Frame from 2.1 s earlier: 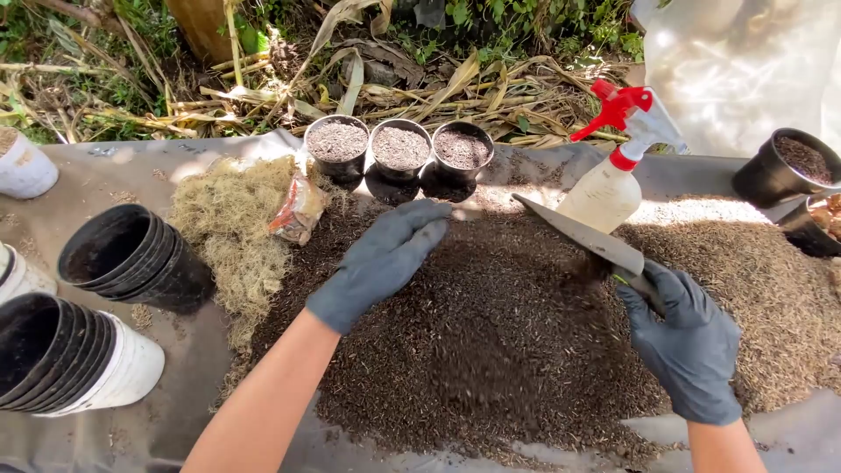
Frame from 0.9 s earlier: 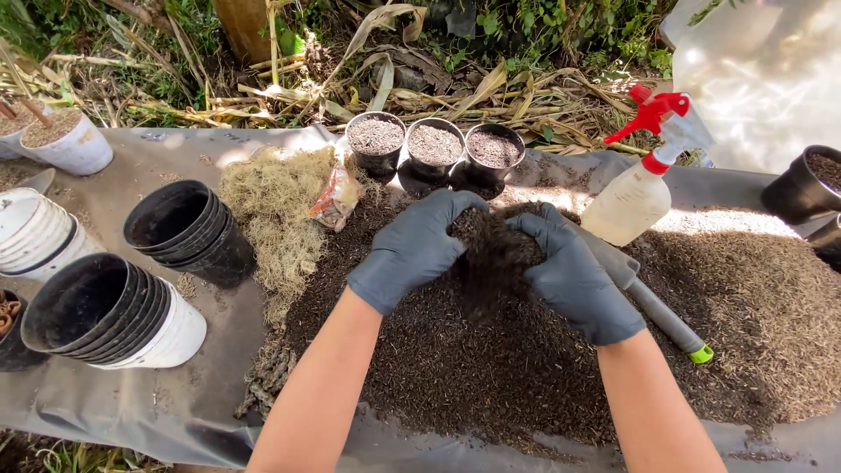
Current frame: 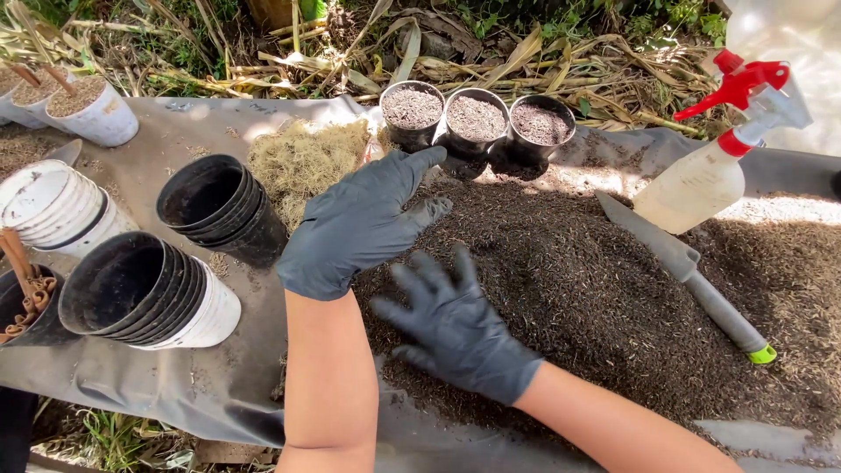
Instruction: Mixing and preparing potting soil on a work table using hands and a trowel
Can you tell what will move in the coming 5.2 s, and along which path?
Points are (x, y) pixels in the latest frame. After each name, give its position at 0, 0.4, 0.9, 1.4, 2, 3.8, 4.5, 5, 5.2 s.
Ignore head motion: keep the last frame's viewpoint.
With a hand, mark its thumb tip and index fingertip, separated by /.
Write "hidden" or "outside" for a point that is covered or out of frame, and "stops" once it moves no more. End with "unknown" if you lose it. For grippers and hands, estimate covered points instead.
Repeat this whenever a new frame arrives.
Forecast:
pile of dark potting soil: (552, 309) (545, 303) (549, 300) (524, 318) (532, 320) (520, 314) (535, 315) (528, 315) (533, 310)
left hand: (445, 202)/(446, 147) (424, 200)/(423, 140) (437, 200)/(441, 149) (509, 277)/(503, 194) (522, 286)/(514, 219) (466, 214)/(479, 220) (457, 182)/(457, 168) (531, 216)/(510, 202) (483, 191)/(485, 176)
right hand: (394, 356)/(372, 299) (424, 307)/(457, 288) (405, 309)/(419, 282) (539, 305)/(527, 249) (520, 289)/(525, 218) (522, 289)/(512, 244) (574, 280)/(567, 237) (542, 288)/(555, 226) (550, 225)/(545, 189)

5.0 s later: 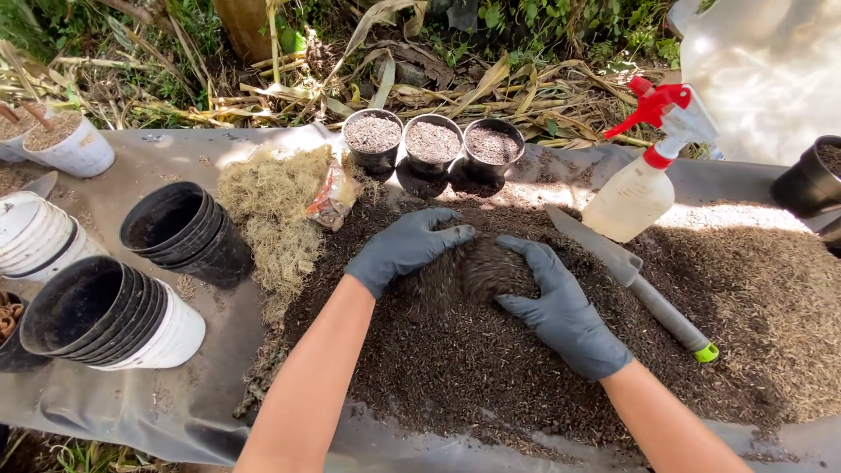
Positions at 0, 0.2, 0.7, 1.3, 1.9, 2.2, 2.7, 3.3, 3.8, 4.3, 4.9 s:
left hand: (474, 228)/(460, 216) (430, 207)/(435, 194) (416, 208)/(412, 197) (472, 305)/(473, 250) (435, 242)/(432, 239) (436, 246)/(418, 239) (421, 229)/(415, 232) (432, 233)/(414, 219) (426, 400)/(403, 259) (444, 272)/(461, 228) (399, 242)/(413, 218)
right hand: (493, 296)/(502, 237) (498, 236)/(493, 203) (442, 243)/(450, 217) (543, 239)/(539, 222) (481, 312)/(459, 271) (464, 263)/(452, 239) (416, 340)/(404, 300) (503, 352)/(485, 301) (534, 403)/(504, 352) (477, 292)/(444, 255) (452, 422)/(423, 386)

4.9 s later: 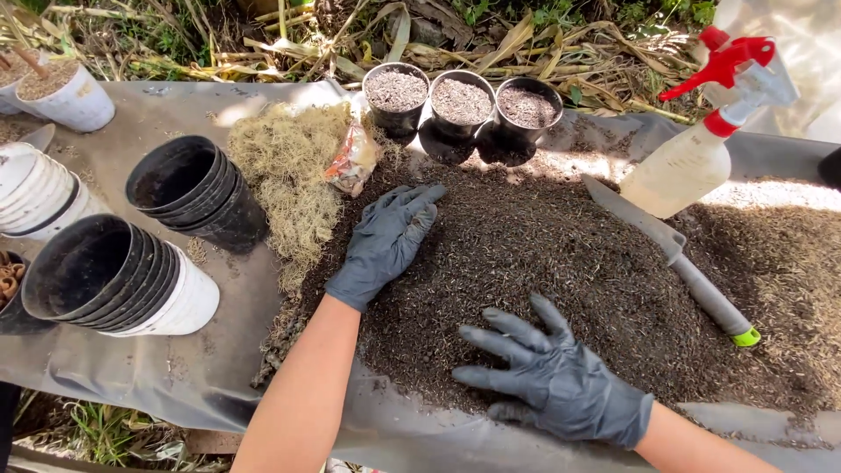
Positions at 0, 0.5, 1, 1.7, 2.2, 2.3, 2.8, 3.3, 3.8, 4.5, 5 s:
metal trowel with grey and green handle: (671, 246) (671, 246) (671, 246) (671, 246) (671, 246) (671, 246) (671, 246) (681, 250) (645, 209) (730, 252) (747, 321)
pile of dark potting soil: (513, 289) (521, 291) (517, 291) (513, 298) (514, 294) (515, 293) (522, 297) (530, 300) (522, 299) (528, 295) (528, 294)
left hand: (430, 212)/(442, 186) (393, 182)/(428, 171) (414, 201)/(426, 180) (518, 315)/(504, 180) (452, 275)/(459, 215) (458, 265)/(474, 220) (484, 263)/(490, 204) (476, 245)/(472, 191) (438, 215)/(428, 175) (434, 215)/(427, 178) (436, 216)/(432, 184)
right hand: (485, 404)/(455, 365) (457, 329)/(464, 248) (443, 299)/(421, 289) (503, 290)/(530, 201) (495, 257)/(497, 213) (530, 249)/(522, 215) (657, 270)/(638, 223) (684, 272)/(693, 251) (647, 232)/(650, 221) (730, 268)/(744, 299) (744, 330)/(746, 340)

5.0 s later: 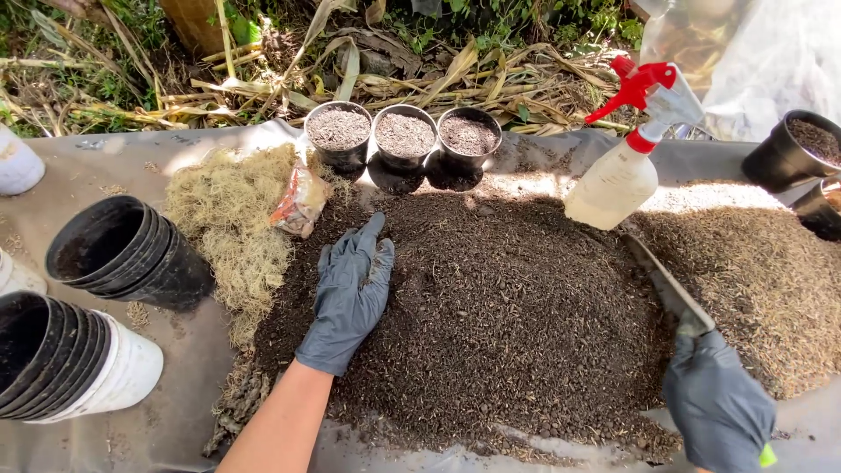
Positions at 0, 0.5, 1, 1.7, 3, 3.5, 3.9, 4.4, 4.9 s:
metal trowel with grey and green handle: (692, 317) (647, 289) (579, 243) (511, 208) (620, 356) (541, 337) (544, 441) (546, 328) (649, 460)
pile of dark potting soil: (486, 315) (482, 319) (469, 324) (463, 322) (488, 321) (476, 313) (478, 309) (486, 314) (500, 310)
left hand: (386, 248)/(381, 216) (385, 248)/(381, 217) (392, 252)/(391, 222) (377, 248)/(384, 226) (384, 249)/(387, 225) (360, 248)/(370, 218) (357, 247)/(369, 220) (355, 241)/(375, 221) (362, 245)/(382, 224)
right hand: (690, 326)/(695, 335) (642, 311)/(644, 329) (582, 256)/(591, 273) (522, 229)/(517, 217) (623, 375)/(637, 368) (554, 352)/(561, 326) (639, 388)/(674, 389) (559, 344)/(563, 318) outside/(649, 436)

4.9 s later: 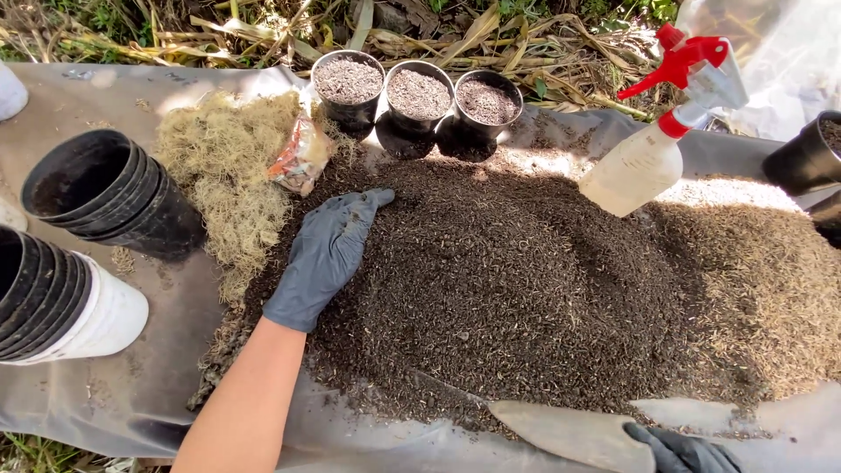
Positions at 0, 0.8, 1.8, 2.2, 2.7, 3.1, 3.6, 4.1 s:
metal trowel with grey and green handle: (631, 447) (735, 316) (654, 232) (603, 220) (494, 162) (573, 192) (560, 298) (643, 315)
pile of dark potting soil: (499, 289) (486, 292) (485, 296) (474, 297) (470, 291) (465, 297) (482, 300) (477, 296)
left hand: (367, 208)/(388, 188) (361, 211)/(380, 194) (377, 206)/(374, 163) (369, 213)/(381, 184) (381, 191)/(362, 161) (391, 222)/(398, 165) (413, 240)/(413, 185) (396, 249)/(409, 209)
right hand: (641, 470)/(632, 424) (719, 329)/(735, 334) (641, 249)/(658, 269) (601, 234)/(611, 206) (497, 184)/(491, 169) (581, 214)/(576, 189) (563, 329)/(577, 298) (636, 340)/(642, 329)

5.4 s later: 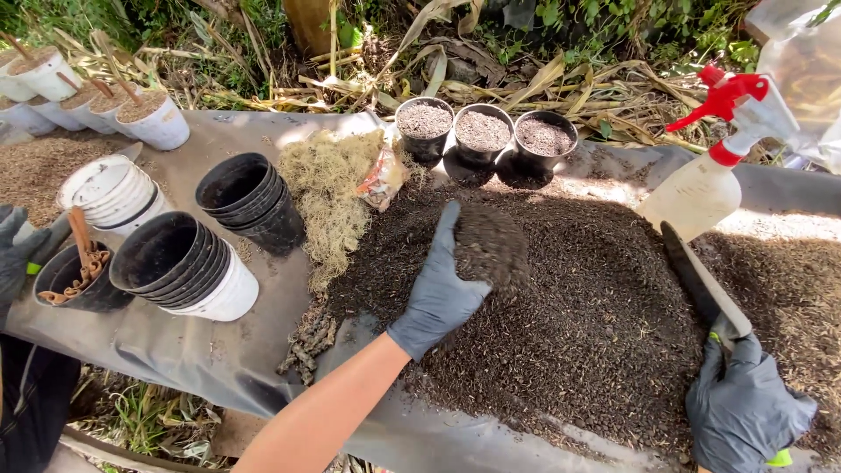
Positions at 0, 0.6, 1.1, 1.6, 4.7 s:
pile of dark potting soil: (539, 315) (533, 309) (541, 310) (544, 313) (523, 303)
left hand: (494, 277)/(463, 202) (421, 255)/(405, 217) (454, 199)/(468, 184) (455, 214)/(446, 216) (292, 305)/(270, 269)

